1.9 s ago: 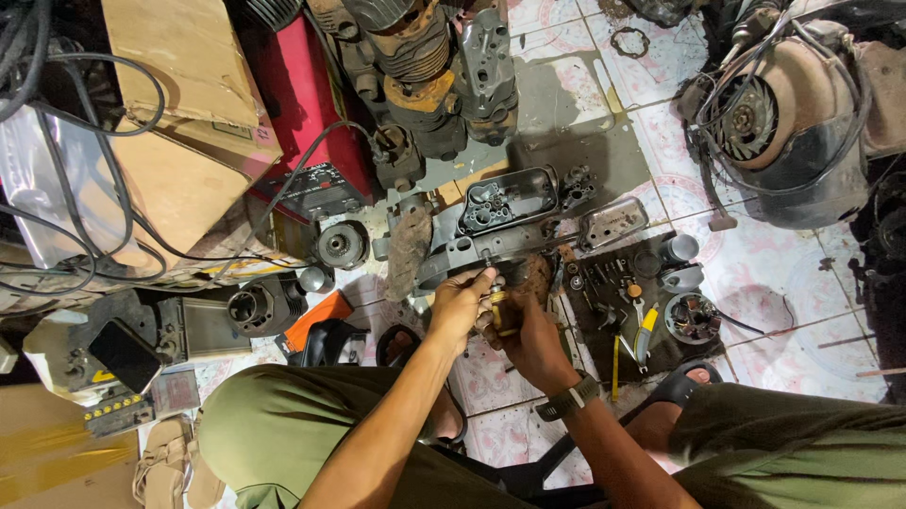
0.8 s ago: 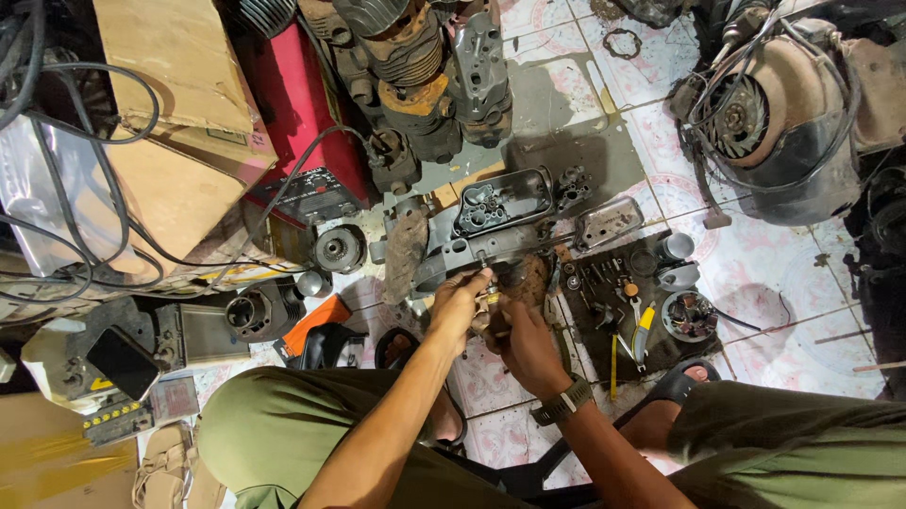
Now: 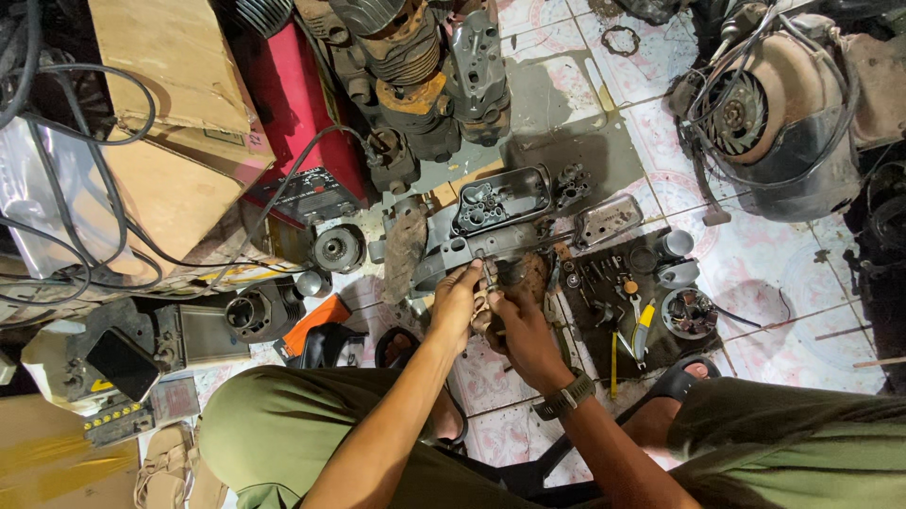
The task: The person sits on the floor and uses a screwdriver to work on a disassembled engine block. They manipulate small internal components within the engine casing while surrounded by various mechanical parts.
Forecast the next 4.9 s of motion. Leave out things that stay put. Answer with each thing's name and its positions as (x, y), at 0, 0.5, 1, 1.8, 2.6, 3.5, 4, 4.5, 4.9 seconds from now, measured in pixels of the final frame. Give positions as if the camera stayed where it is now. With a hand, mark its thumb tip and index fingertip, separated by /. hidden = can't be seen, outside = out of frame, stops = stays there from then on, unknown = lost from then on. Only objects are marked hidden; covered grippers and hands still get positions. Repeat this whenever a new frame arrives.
yellow and black screwdriver: (491, 293) (491, 303) (494, 296) (494, 311) (501, 305) (625, 300) (686, 298) (701, 280) (693, 277)
left hand: (481, 260)/(488, 272) (479, 260)/(488, 269) (484, 260)/(496, 269) (482, 265)/(495, 270) (488, 260)/(497, 267) (544, 269)/(545, 272) (591, 294)/(584, 293) (597, 290)/(589, 288) (596, 295)/(596, 294)
right hand: (492, 298)/(484, 300) (501, 306)/(486, 312) (491, 298)/(481, 303) (497, 297)/(489, 302) (495, 297)/(496, 288) (604, 298)/(599, 288) (694, 294)/(694, 288) (706, 287)/(703, 283) (698, 280)/(692, 273)

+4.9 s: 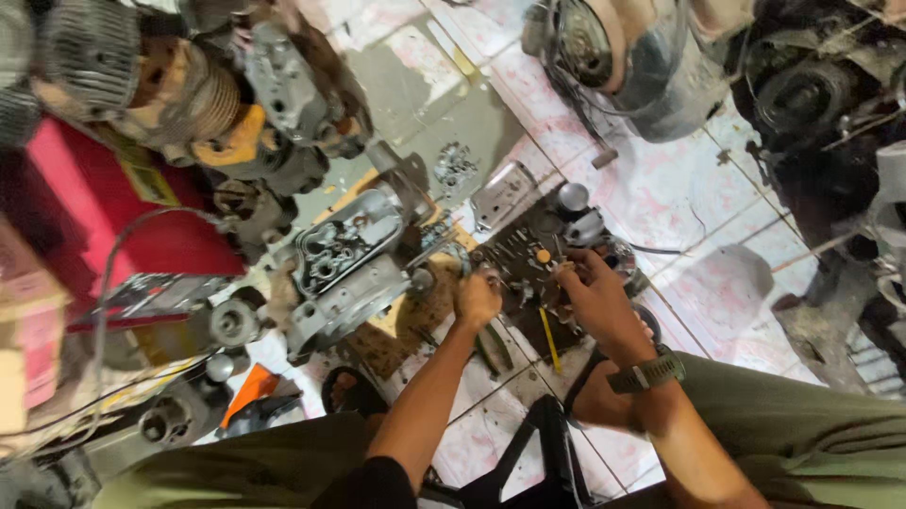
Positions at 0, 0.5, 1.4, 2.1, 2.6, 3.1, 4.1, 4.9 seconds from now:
yellow and black screwdriver: (561, 260) (429, 304) hidden hidden hidden (451, 335) stops
metal T-handle socket wrench: (416, 391) (416, 391) (415, 364) (411, 349) (417, 342) (362, 351) (303, 209) (303, 208)
grey metal engine casing: (347, 266) (347, 266) (347, 266) (347, 266) (347, 266) (300, 315) (303, 270) (303, 270)
left hand: (499, 286)/(501, 283) (406, 348)/(413, 330) (383, 356)/(397, 350) (396, 391)/(398, 376) (387, 398)/(384, 379) (334, 384)/(343, 364) (252, 238)/(271, 225) (263, 214)/(274, 183)
right hand: (558, 269)/(560, 256) (421, 333)/(419, 299) (460, 317)/(466, 300) (447, 349)/(450, 333) (420, 357)/(432, 323) (339, 355)/(378, 364) (308, 210)/(329, 216) (295, 218)/(321, 225)

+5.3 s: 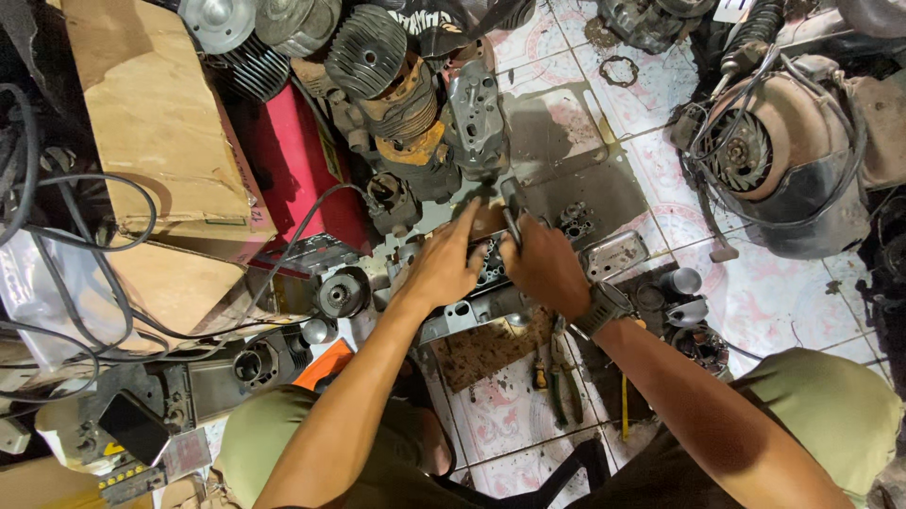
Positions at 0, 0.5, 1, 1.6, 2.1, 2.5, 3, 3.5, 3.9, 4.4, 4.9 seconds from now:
metal T-handle socket wrench: (510, 230) (508, 226) (505, 226) (504, 224) (502, 222) (491, 236) (491, 232) (507, 233) (497, 243) (508, 242) (506, 239)
left hand: (483, 258)/(480, 207) (511, 334)/(468, 241) (502, 330)/(493, 249) (500, 327)/(493, 247) (498, 329)/(493, 253) (496, 329)/(491, 251) (482, 263)/(487, 265) (485, 257)/(494, 255) (483, 263)/(494, 250) (484, 270)/(497, 256) (488, 263)/(501, 251)
right hand: (503, 239)/(514, 246) (500, 239)/(511, 230) (494, 229)/(506, 230) (496, 233)/(504, 234) (495, 232)/(503, 234) (489, 247)/(492, 245) (504, 242)/(493, 248) (499, 256)/(507, 230) stops

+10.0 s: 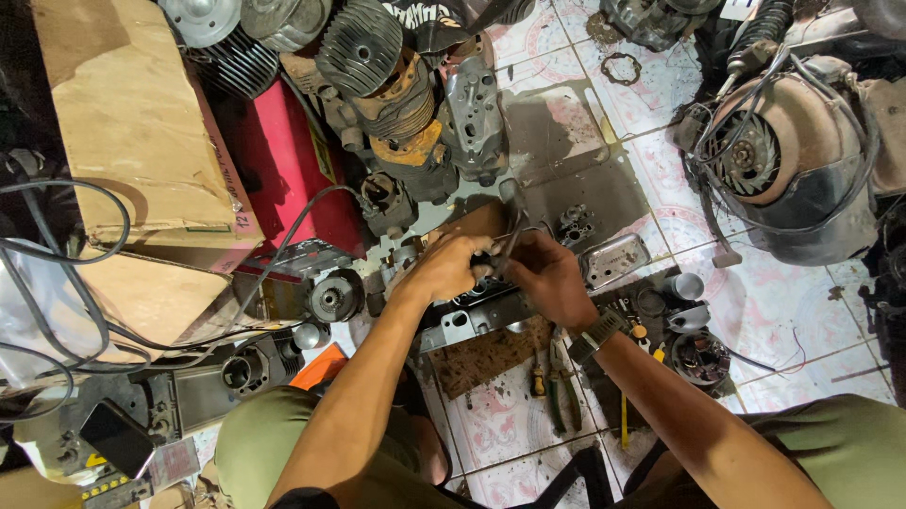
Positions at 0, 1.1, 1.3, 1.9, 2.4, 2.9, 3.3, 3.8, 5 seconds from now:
metal T-handle socket wrench: (508, 246) (509, 250) (508, 246) (514, 251) (523, 240) (567, 237) (696, 268) (814, 311) (641, 295)
left hand: (486, 269)/(496, 260) (485, 270)/(489, 270) (484, 269)/(492, 271) (478, 277)/(475, 281) (487, 273)/(497, 267) (501, 273)/(520, 252) (602, 325)/(618, 286) (623, 329)/(622, 329) (513, 346)/(520, 331)
right hand: (500, 258)/(500, 240) (507, 259)/(499, 248) (504, 258)/(496, 243) (508, 255)/(500, 240) (515, 248)/(507, 232) (553, 236)/(548, 231) (700, 272)/(693, 267) (790, 317)/(789, 305) (632, 294)/(637, 276)

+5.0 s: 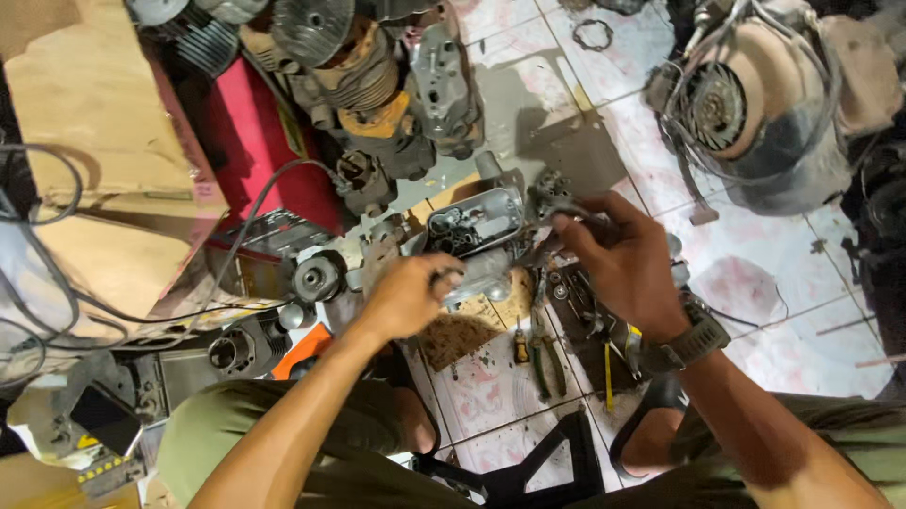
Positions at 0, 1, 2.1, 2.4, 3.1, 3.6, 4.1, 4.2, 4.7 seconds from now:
metal T-handle socket wrench: (569, 223) (415, 214) (432, 232) (427, 234) (418, 238) (400, 236) (397, 238) (398, 236) (415, 245)
left hand: (458, 291)/(467, 278) (392, 215)/(400, 198) (425, 307)/(411, 241) (431, 319)/(405, 241) (435, 307)/(413, 240) (424, 316)/(420, 269) (420, 305)/(416, 264) (419, 310)/(416, 268) (420, 280)/(415, 249)
right hand: (560, 222)/(567, 206) (426, 224)/(431, 210) (432, 239)/(445, 239) (426, 243)/(441, 242) (431, 257)/(427, 245) (415, 241)/(426, 247) (409, 235)/(420, 246) (415, 241)/(425, 249) (410, 276)/(407, 241)

